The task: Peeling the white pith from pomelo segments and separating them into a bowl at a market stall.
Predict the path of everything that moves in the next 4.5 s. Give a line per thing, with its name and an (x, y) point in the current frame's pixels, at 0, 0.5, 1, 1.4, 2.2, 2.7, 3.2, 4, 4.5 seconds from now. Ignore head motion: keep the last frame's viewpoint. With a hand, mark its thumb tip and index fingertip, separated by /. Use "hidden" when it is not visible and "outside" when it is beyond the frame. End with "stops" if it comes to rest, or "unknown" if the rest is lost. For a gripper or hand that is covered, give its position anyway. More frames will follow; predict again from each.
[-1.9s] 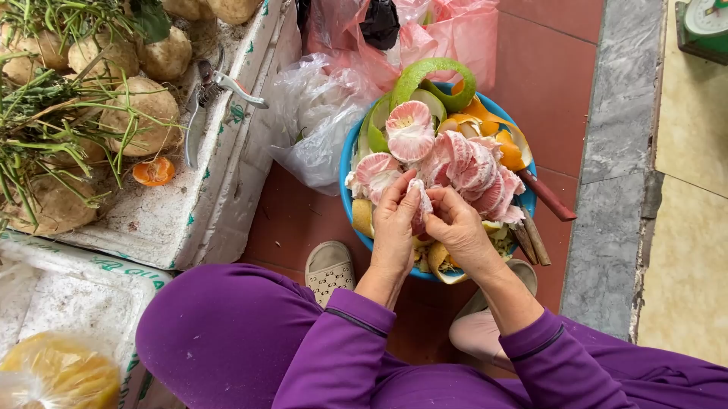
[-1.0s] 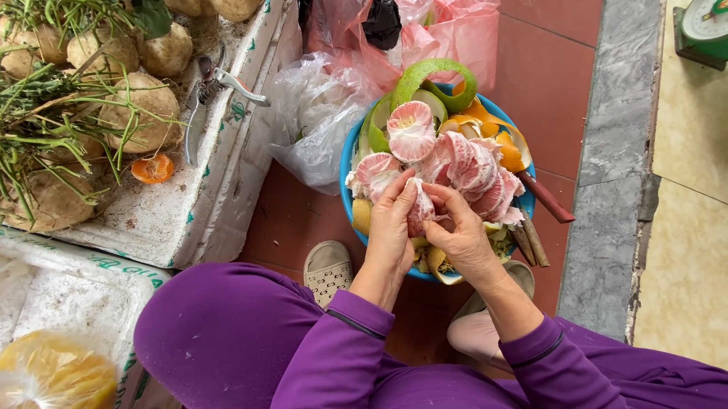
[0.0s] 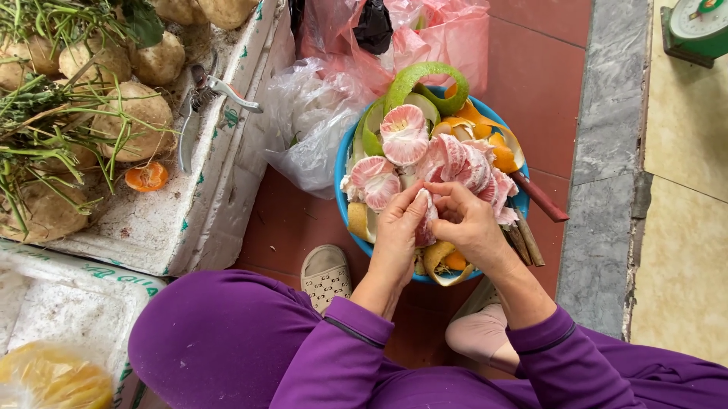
small pink pomelo piece: (425, 217) (427, 222) (430, 207) (447, 214) (462, 226) (456, 258) (429, 220) hidden hidden
peeled pomelo half: (404, 134) (404, 134) (404, 134) (404, 134) (404, 134) (404, 134) (404, 134) (398, 137) (432, 179)
left hand: (427, 196)/(424, 179) (428, 200)/(428, 183) (427, 198)/(423, 178) (443, 221)/(439, 187) (437, 233)/(443, 199) (454, 259)/(452, 227) (435, 219)/(431, 184) (385, 194)/(387, 179) (406, 171)/(438, 166)
right hand: (428, 228)/(427, 184) (435, 211)/(437, 196) (426, 231)/(433, 188) (436, 241)/(448, 195) (480, 200)/(468, 192) (466, 260)/(461, 236) (488, 217)/(491, 201) (398, 177)/(382, 112) (412, 244)/(461, 131)

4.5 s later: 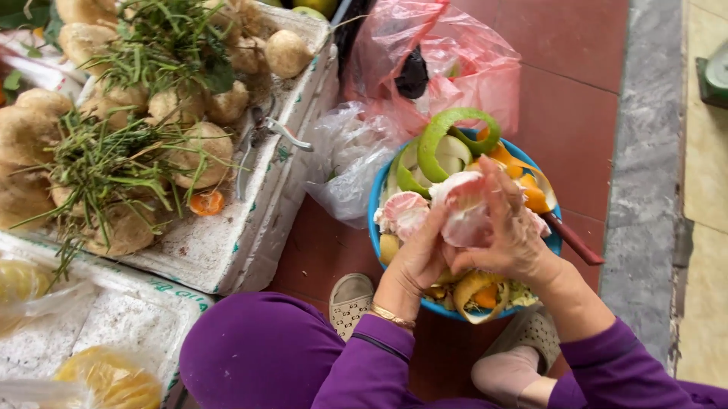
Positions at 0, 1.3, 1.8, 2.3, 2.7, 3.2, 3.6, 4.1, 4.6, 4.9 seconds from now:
peeled pomelo half: (464, 210) (585, 277) (563, 276) (535, 285) (512, 275) (509, 276) (506, 294) (465, 247) (482, 253) (479, 255)
left hand: (438, 203)/(467, 197) (585, 306)/(542, 218) (563, 302)/(526, 221) (550, 314)/(516, 236) (513, 256)/(480, 230) (503, 251)/(474, 233) (495, 267)/(486, 251) (439, 219)/(444, 209) (486, 243)/(448, 218) (475, 229)/(443, 215)
right hand: (447, 269)/(488, 168) (573, 310)/(602, 246) (567, 296)/(566, 252) (546, 266)/(540, 257) (515, 278)/(519, 243) (533, 263)/(525, 236) (515, 286)/(515, 257) (529, 239)/(546, 226) (498, 260)/(494, 235) (487, 279)/(491, 234)

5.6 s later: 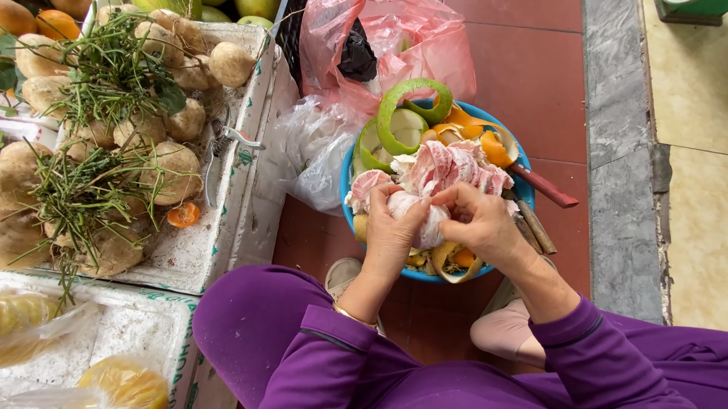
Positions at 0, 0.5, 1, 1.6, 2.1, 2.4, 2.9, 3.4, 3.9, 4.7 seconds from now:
peeled pomelo half: (417, 219) (425, 219) (426, 238) (422, 209) (413, 206) (406, 209) (420, 216) (409, 216) (413, 219) (420, 197)
left hand: (436, 201)/(405, 190) (409, 191)/(396, 193) (412, 205)/(412, 202) (401, 183)/(403, 187) (401, 179)/(386, 185) (379, 179)/(377, 190) (410, 183)/(395, 187) (385, 190)/(382, 198) (412, 174)/(429, 189) (416, 177)/(409, 174)
right hand: (442, 229)/(432, 203) (426, 228)/(434, 192) (435, 237)/(437, 200) (480, 140)/(489, 135) (426, 206)/(421, 182) (419, 239)/(419, 187) (437, 220)/(428, 199) (420, 201)/(411, 188) (456, 173)/(460, 156) (432, 198)/(426, 176)

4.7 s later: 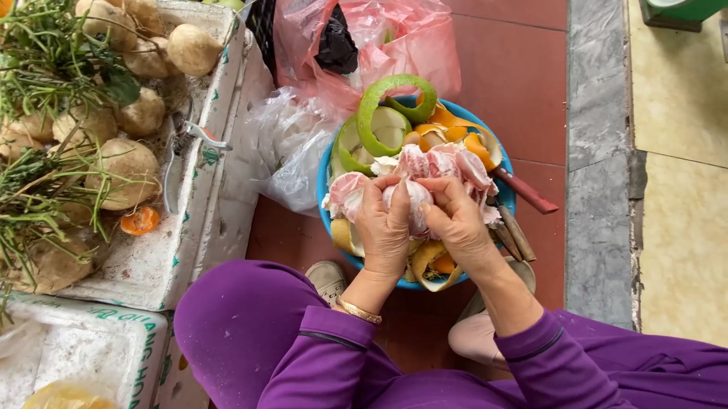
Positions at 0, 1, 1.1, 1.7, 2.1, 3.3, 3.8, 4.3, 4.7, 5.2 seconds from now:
peeled pomelo half: (411, 207) (412, 214) (413, 215) (406, 213) (421, 219) (408, 202) (408, 203) (400, 213) (413, 215) (404, 208)
left hand: (408, 185)/(400, 181) (401, 185)/(397, 187) (406, 190)/(401, 192) (384, 183)/(389, 195) (398, 181)/(407, 192) (384, 180)/(396, 178) (391, 181)/(395, 184) (374, 186)/(385, 189) (406, 186)/(408, 199) (381, 182)/(390, 195)
right hand: (424, 208)/(418, 184) (421, 227)/(415, 190) (423, 223)/(419, 193) (406, 204)/(408, 182) (436, 213)/(438, 185) (417, 200)/(414, 175) (410, 203)/(407, 181) (413, 242)/(402, 186) (422, 217)/(416, 193) (399, 220)/(408, 186)

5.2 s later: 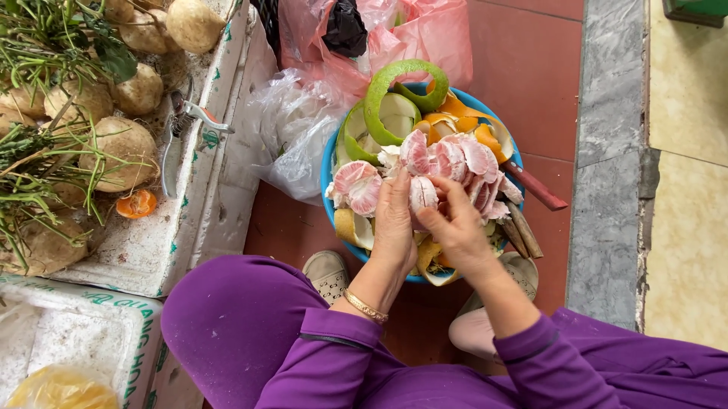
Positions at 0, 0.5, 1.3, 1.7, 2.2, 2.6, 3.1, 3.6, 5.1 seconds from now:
peeled pomelo half: (422, 199) (418, 207) (398, 205) (404, 196) (403, 202) (411, 206) (413, 201) (435, 211) hidden
left hand: (401, 170)/(407, 185) (389, 175)/(393, 191) (369, 172)/(384, 187) (381, 175)/(392, 177) (382, 176)/(391, 179) (391, 169)/(407, 192) (395, 163)/(407, 187) (426, 190)/(429, 212) (403, 198)/(351, 148)
right hand: (416, 211)/(427, 176) (431, 197)/(428, 176) (431, 164)/(437, 149) (407, 196)/(406, 178) (410, 226)/(405, 181) (414, 227)/(409, 183) (431, 190)/(424, 174) (430, 211)/(428, 185) (427, 174)/(430, 149)

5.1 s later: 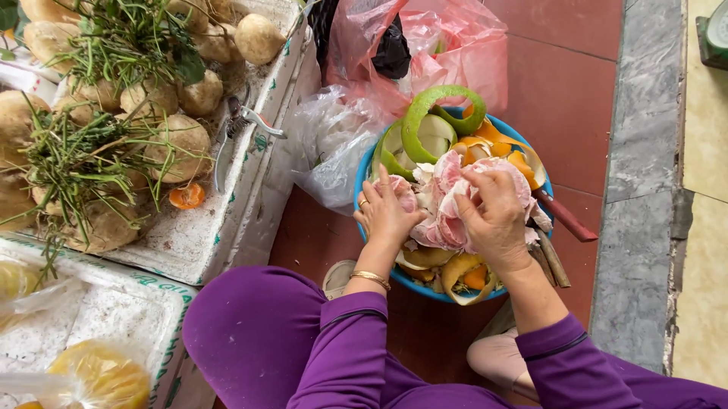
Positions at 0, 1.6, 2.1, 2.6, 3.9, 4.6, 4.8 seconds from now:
peeled pink pomelo chunk: (396, 197) (435, 204) (442, 208) (441, 211) (434, 218) (439, 226) (439, 229)
left hand: (425, 217)/(380, 165) (446, 241)/(436, 177) (410, 202)/(430, 184) (405, 179)/(422, 179) (416, 186)/(416, 181) (433, 198)/(432, 187) (435, 200)/(436, 188)
right hand: (456, 195)/(461, 172) (575, 367)/(582, 387) (487, 225)/(502, 155) (446, 239)/(458, 189) (446, 244)/(449, 198) (463, 235)/(458, 202) (464, 223)/(461, 206)

